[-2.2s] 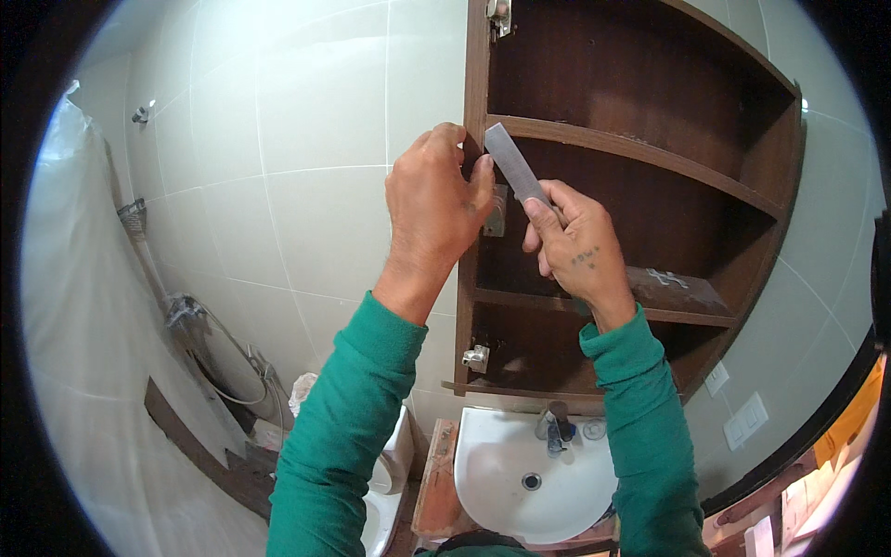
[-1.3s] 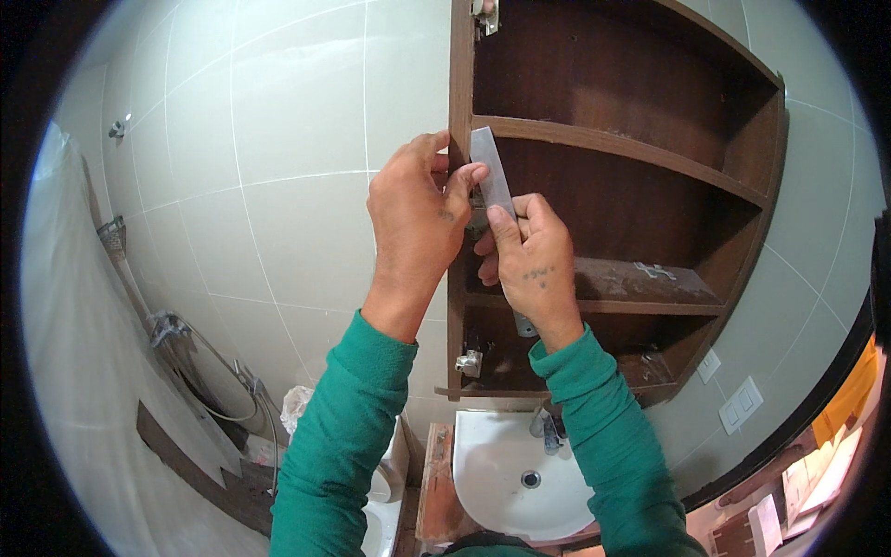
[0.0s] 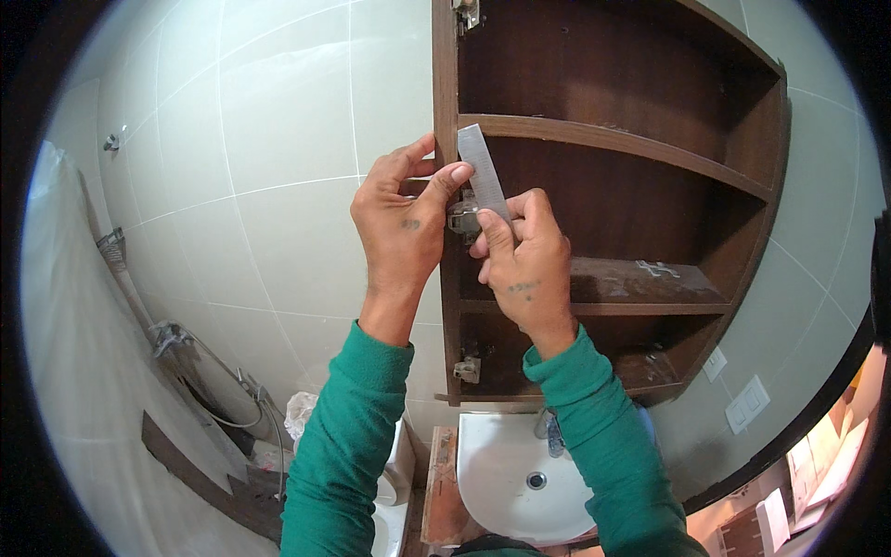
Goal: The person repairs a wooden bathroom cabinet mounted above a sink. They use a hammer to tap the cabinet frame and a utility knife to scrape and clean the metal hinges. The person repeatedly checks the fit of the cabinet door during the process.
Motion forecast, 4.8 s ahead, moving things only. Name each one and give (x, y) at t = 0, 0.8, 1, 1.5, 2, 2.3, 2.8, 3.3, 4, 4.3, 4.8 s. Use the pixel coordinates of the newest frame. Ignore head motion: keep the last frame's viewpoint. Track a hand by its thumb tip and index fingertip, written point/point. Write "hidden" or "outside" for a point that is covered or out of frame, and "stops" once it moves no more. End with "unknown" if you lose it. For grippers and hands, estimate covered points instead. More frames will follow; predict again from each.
flat metal file: (498, 227) (486, 234) (487, 235) (508, 214) (508, 226) (503, 224) (510, 222) (511, 223) (514, 203) (519, 213) (668, 311)
left hand: (463, 167)/(434, 137) (459, 166)/(433, 144) (459, 164)/(435, 143) (462, 164)/(439, 142) (462, 163)/(435, 140) (459, 166)/(434, 142) (460, 165)/(428, 143) (458, 163)/(430, 142) (459, 158)/(433, 142) (457, 169)/(433, 143) (450, 121)/(433, 123)
right hand: (480, 214)/(496, 218) (470, 210)/(480, 221) (471, 209)/(483, 220) (484, 196)/(502, 194) (478, 192)/(488, 204) (476, 191)/(488, 198) (478, 192)/(487, 200) (482, 190)/(492, 199) (481, 179)/(492, 182) (496, 183)/(503, 194) (663, 288)/(654, 295)

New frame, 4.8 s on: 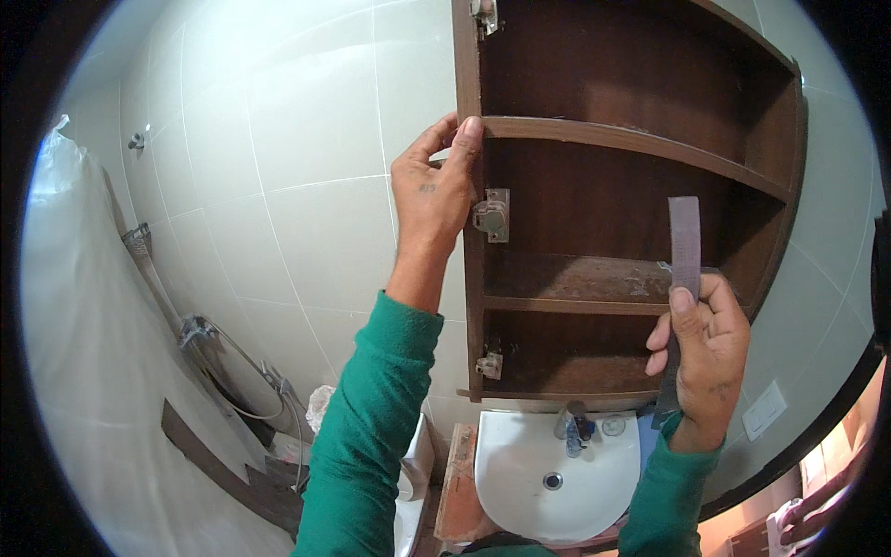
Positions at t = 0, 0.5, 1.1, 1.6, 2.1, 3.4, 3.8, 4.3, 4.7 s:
flat metal file: (684, 309) (664, 337) (564, 185) (582, 184) (541, 187) (533, 192) (526, 202) (520, 205) (528, 204)
left hand: (473, 123)/(457, 124) (494, 169)/(463, 150) (474, 149)/(458, 142) (487, 153)/(464, 144) (487, 167)/(462, 150) (492, 169)/(469, 153) (486, 170)/(468, 155) (486, 171)/(468, 155) (446, 121)/(437, 104)
right hand: (678, 287)/(670, 294) (667, 304)/(655, 314) (544, 162)/(550, 153) (541, 153)/(551, 155) (506, 160)/(517, 164) (501, 152)/(513, 164) (490, 149)/(502, 167) (489, 138)/(496, 162) (493, 144)/(503, 160)

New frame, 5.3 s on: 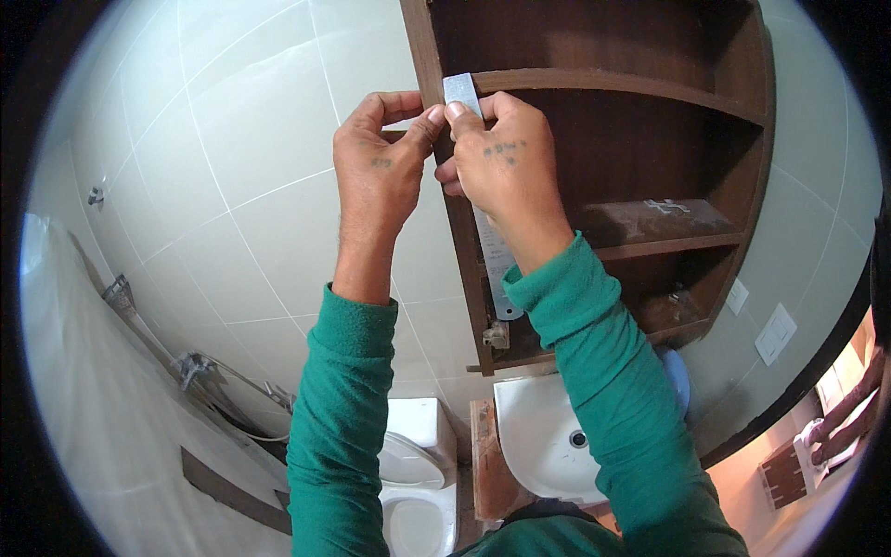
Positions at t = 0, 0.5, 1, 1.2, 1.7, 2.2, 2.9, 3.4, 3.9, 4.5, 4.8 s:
flat metal file: (484, 198) (567, 120) (550, 120) (549, 122) (564, 102) (616, 63) (593, 71) (613, 76) (547, 74) hidden hidden
left hand: (441, 108)/(425, 103) (439, 103)/(423, 106) (431, 110)/(423, 110) (430, 109)/(424, 109) (432, 108)/(422, 107) (441, 53)/(406, 67) (378, 168)/(372, 175) (498, 222)/(451, 188) (500, 237)/(457, 188) (454, 223)/(444, 215) (442, 227)/(433, 221)
right hand: (452, 104)/(454, 126) (506, 68)/(518, 78) (471, 74)/(494, 63) (470, 74)/(489, 66) (465, 69)/(482, 66) (519, 36)/(531, 30) (491, 58)/(513, 69) (509, 63)/(528, 69) (478, 93)/(493, 79) (710, 234)/(716, 229) (661, 467)/(669, 468)

